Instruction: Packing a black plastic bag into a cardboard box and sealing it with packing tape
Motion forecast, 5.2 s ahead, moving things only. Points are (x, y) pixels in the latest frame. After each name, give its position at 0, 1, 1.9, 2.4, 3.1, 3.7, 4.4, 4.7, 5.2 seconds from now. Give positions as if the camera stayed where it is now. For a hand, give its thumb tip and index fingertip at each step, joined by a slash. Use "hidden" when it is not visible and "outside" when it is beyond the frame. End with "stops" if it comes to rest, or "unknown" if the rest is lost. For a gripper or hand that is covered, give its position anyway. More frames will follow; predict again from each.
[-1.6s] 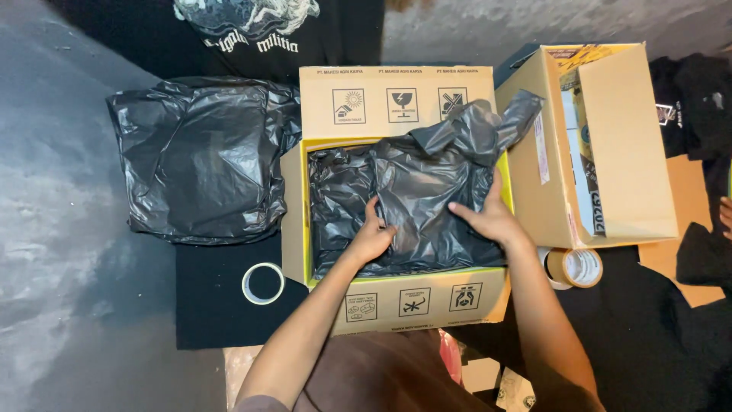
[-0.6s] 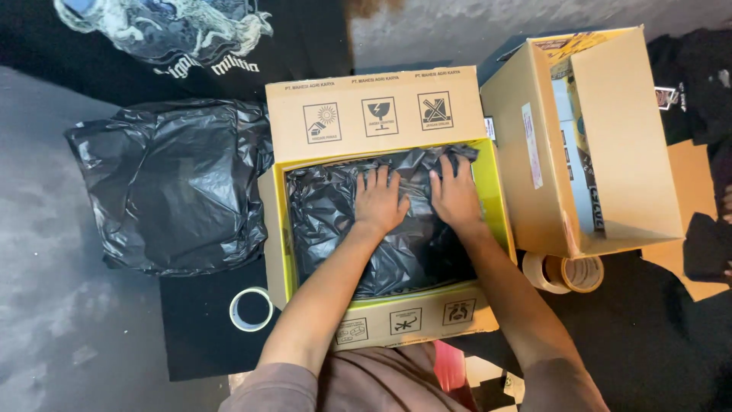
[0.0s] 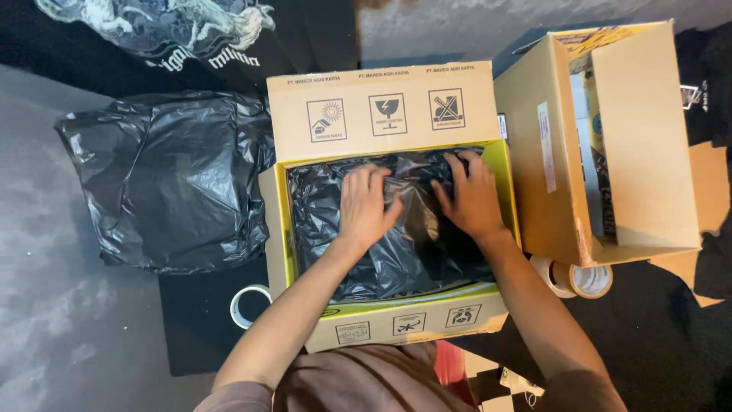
black plastic bag: (172, 183) (172, 183) (172, 183) (194, 178) (190, 174) (190, 175) (176, 183) (159, 242) (116, 253)
left hand: (395, 200)/(388, 173) (406, 252)/(400, 192) (236, 222)/(265, 211) (176, 229)/(186, 249) (183, 235)/(171, 260) (178, 227)/(184, 232) (178, 204)/(187, 211) (185, 245)/(199, 243) (56, 403)/(106, 335)
right hand: (436, 182)/(447, 153) (419, 260)/(411, 198) (368, 245)/(375, 208) (242, 299)/(237, 290) (264, 307)/(259, 293) (268, 305)/(262, 293) (218, 312)/(227, 291) (170, 254)/(169, 253) (148, 241)/(160, 224)

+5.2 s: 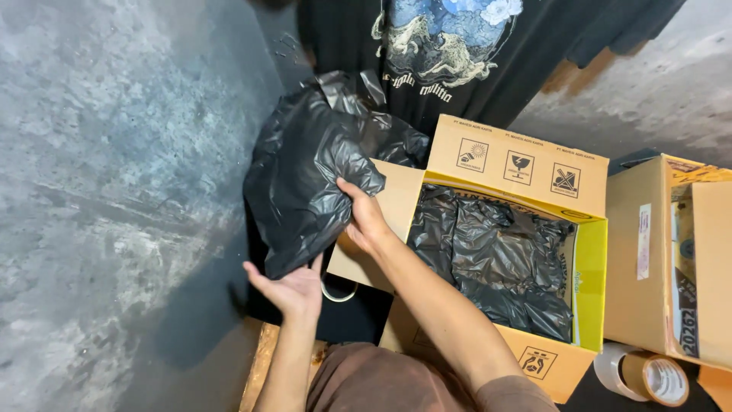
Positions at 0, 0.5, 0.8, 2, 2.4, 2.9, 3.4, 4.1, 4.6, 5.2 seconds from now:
black plastic bag: (307, 177) (409, 215) (519, 249) (499, 254) (489, 256) (504, 252) (520, 267) stops
left hand: (239, 253)/(270, 231) (302, 243)/(320, 233) (443, 269)/(440, 250) (458, 283)/(481, 223) (445, 278)/(469, 229) (463, 273)/(466, 231) (331, 245)/(333, 241) (433, 285)/(431, 257) stops
right hand: (332, 177)/(334, 174) (468, 222)/(462, 210) (554, 233)/(561, 222) (495, 295)/(495, 236) (492, 294)/(486, 244) (485, 258)/(496, 229) (598, 272)/(596, 268) (610, 275)/(613, 275) (530, 183)/(575, 157) (539, 196)/(579, 168)

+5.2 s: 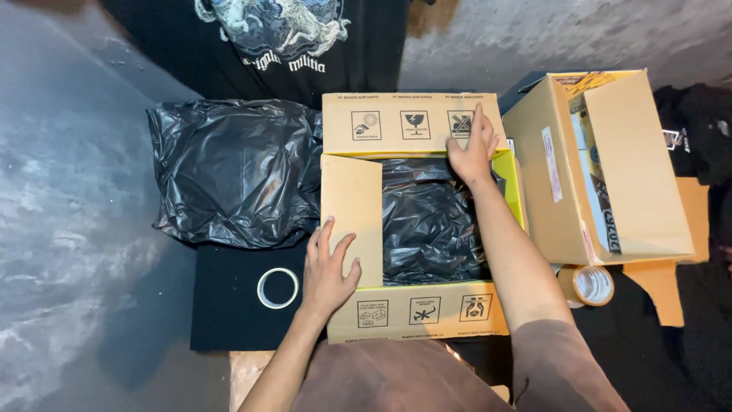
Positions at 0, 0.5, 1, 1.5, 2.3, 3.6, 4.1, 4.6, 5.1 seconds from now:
cardboard box with yellow lining: (417, 220) (421, 219) (412, 219) (394, 223) (400, 222) (398, 215) stops
left hand: (356, 263)/(353, 237) (353, 260)/(351, 238) (339, 259)/(340, 237) (329, 267)/(325, 235) (315, 292)/(287, 265) (309, 267)/(293, 238) (335, 225)/(314, 194) (289, 227)/(275, 199) (314, 214)/(304, 197)
right hand: (448, 142)/(476, 104) (531, 189)/(521, 200) (518, 210)/(535, 221) (543, 232)/(583, 206) (483, 274)/(500, 263) (483, 262)/(503, 240) (473, 141)/(490, 139) (468, 191)/(471, 175) (469, 197)/(499, 170)

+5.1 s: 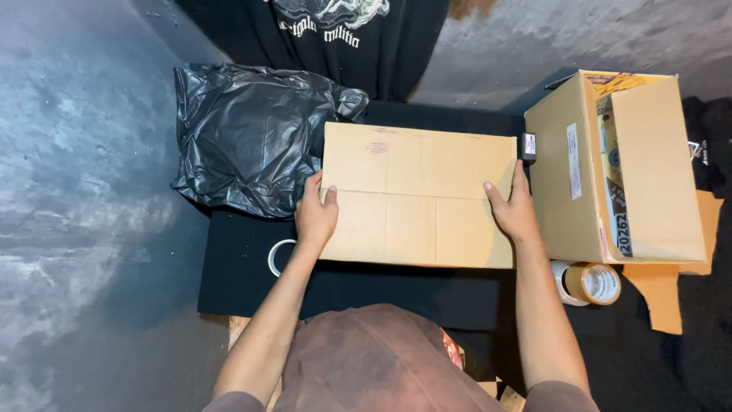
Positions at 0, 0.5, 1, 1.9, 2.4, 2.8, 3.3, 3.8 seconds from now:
left hand: (332, 188)/(323, 171) (330, 186)/(321, 172) (331, 186)/(322, 171) (384, 209)/(380, 178) (387, 209)/(384, 178) (384, 211)/(380, 186) (375, 227)/(380, 206) (460, 247)/(471, 233)
right hand: (488, 186)/(520, 163) (493, 184)/(519, 165) (442, 199)/(463, 171) (455, 210)/(464, 186) (456, 209)/(465, 189) (455, 211)/(464, 191) (391, 217)/(394, 190) (535, 252)/(545, 240)

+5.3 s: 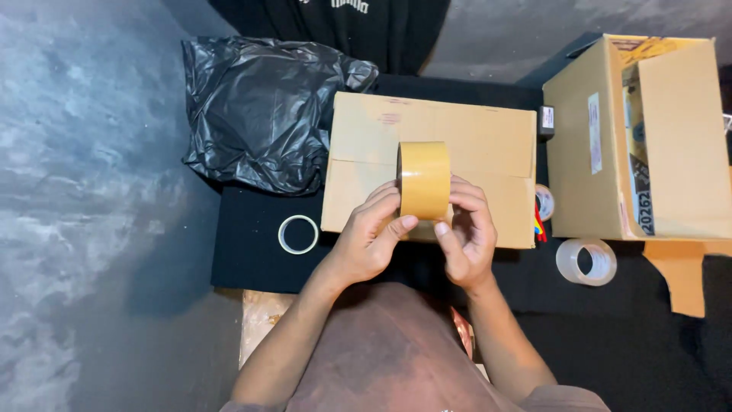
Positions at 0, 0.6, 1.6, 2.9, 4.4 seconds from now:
brown packing tape roll: (424, 181) (414, 184) (408, 228) (431, 193) (433, 219)
left hand: (415, 212)/(427, 205) (404, 219)/(401, 223) (407, 221)/(422, 216) (413, 231)/(420, 200) (413, 239)/(421, 217)
right hand: (440, 221)/(446, 197) (429, 217)/(435, 197) (431, 211)/(422, 187) (420, 212)/(425, 203) (447, 202)/(449, 178)

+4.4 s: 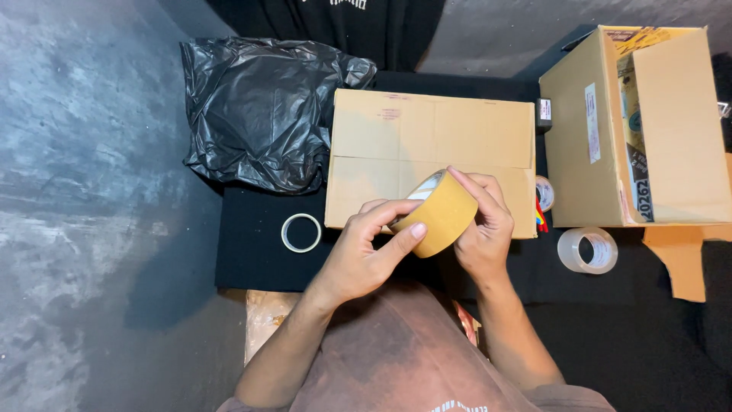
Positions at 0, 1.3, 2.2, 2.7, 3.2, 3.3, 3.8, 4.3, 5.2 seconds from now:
brown packing tape roll: (437, 213) (430, 227) (428, 224) (439, 221) (430, 231) (428, 232) (430, 234) (429, 240) (424, 234)
left hand: (420, 231)/(428, 209) (405, 232)/(408, 247) (398, 219)/(411, 235) (405, 214)/(412, 195) (396, 225)/(397, 220) (394, 227)/(391, 223) (395, 228)/(394, 224) (393, 234)/(389, 232) (402, 250)/(391, 238)
right hand: (451, 195)/(453, 171) (450, 204)/(449, 187) (450, 197)/(445, 183) (463, 193)/(452, 181) (456, 205)/(442, 187) (453, 206)/(439, 190) (452, 210)/(438, 192) (447, 214)/(435, 199) (444, 210)/(429, 196)

